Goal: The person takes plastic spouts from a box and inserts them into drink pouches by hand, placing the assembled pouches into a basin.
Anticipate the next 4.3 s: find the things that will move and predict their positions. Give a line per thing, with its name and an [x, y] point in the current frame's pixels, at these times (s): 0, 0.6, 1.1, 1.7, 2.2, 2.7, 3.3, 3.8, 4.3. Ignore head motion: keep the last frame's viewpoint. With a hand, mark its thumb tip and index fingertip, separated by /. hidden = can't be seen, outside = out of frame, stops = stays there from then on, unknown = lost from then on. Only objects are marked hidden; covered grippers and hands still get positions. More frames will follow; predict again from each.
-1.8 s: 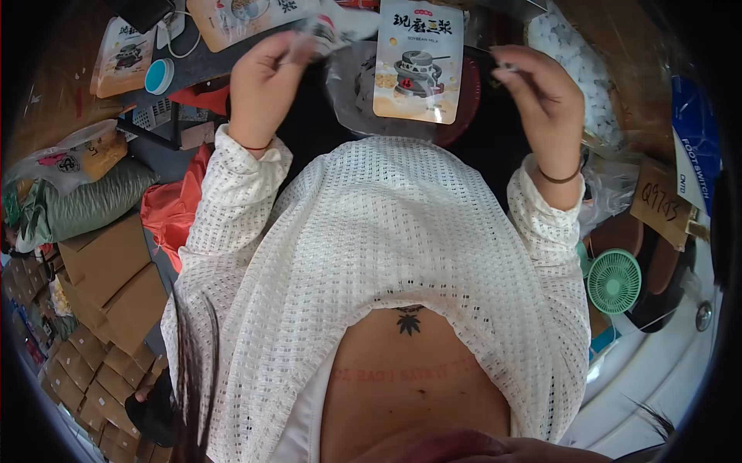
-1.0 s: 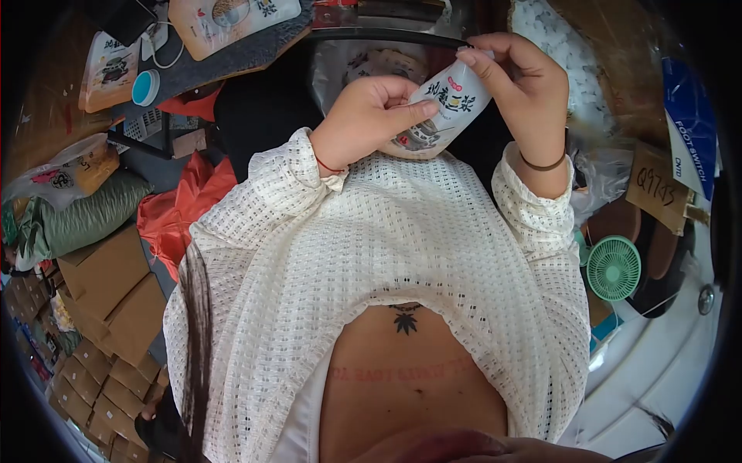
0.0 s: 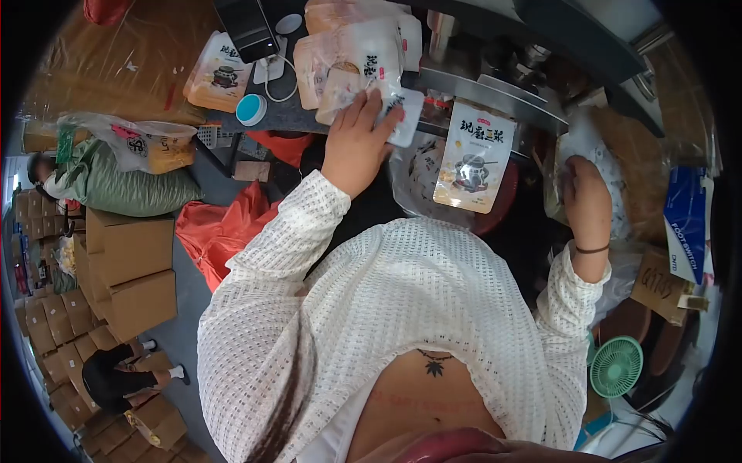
printed soy milk pouch: [369, 106] [487, 188] [476, 167] [473, 164] hidden hidden hidden hidden hidden
printed soy milk pouch: hidden [359, 86] [359, 86] [413, 128] [481, 206] [471, 161] [475, 158] [475, 158] hidden
printed soy milk pouch: hidden hidden hidden [350, 78] [350, 78] [350, 78] [350, 78] [350, 78] [436, 144]
white plastic spout: hidden [505, 159] [490, 108] hidden hidden hidden hidden hidden hidden
white plastic spout: hidden hidden [545, 179] [527, 174] hidden hidden hidden hidden hidden
left hand: [392, 143]/[393, 111] [472, 192]/[467, 191] [476, 163]/[485, 154] [387, 136]/[391, 122] [478, 200]/[478, 204] [475, 150]/[480, 144] [266, 13]/[203, 8] [337, 52]/[298, 22] [415, 154]/[418, 145]
right hand: [573, 172]/[573, 160] [516, 169]/[510, 157] [553, 188]/[546, 166] [530, 176]/[529, 164] [519, 160]/[514, 155] [547, 186]/[546, 178] [582, 165]/[585, 152] [594, 163]/[598, 150] [540, 169]/[539, 158]

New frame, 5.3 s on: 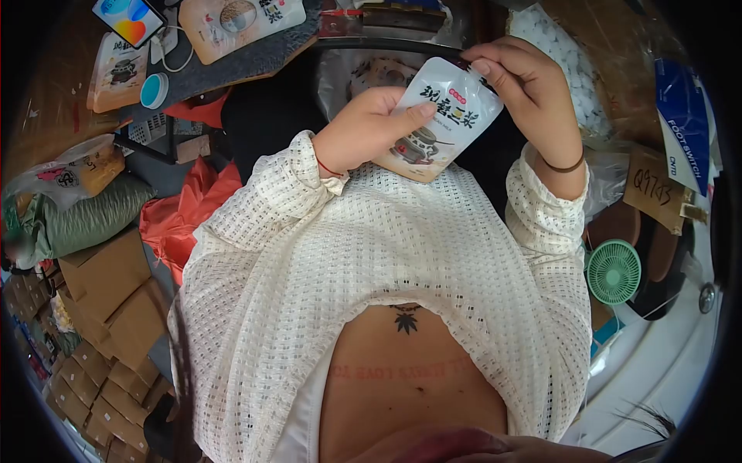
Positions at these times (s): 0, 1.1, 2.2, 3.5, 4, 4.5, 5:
printed soy milk pouch: [439, 120] [402, 67] hidden hidden hidden hidden hidden
printed soy milk pouch: [241, 20] [358, 61] [400, 62] hidden hidden hidden hidden
printed soy milk pouch: hidden [237, 24] [237, 24] [434, 115] [410, 85] [404, 64] [404, 64]
printed soy milk pouch: hidden hidden hidden [240, 27] [240, 27] [263, 26] [385, 76]
white plastic spout: hidden hidden [523, 59] [472, 49] [421, 15] hidden hidden
left hand: [436, 114]/[443, 120] [338, 76]/[339, 69] [403, 60]/[417, 52] [430, 113]/[432, 113] [413, 92]/[424, 81] [290, 40]/[275, 6] [375, 93]/[370, 89]
right hand: [478, 64]/[470, 55] [436, 59]/[428, 49] [509, 62]/[498, 41] [474, 39]/[475, 34] [520, 52]/[520, 57] [504, 63]/[497, 65] [472, 58]/[475, 52]

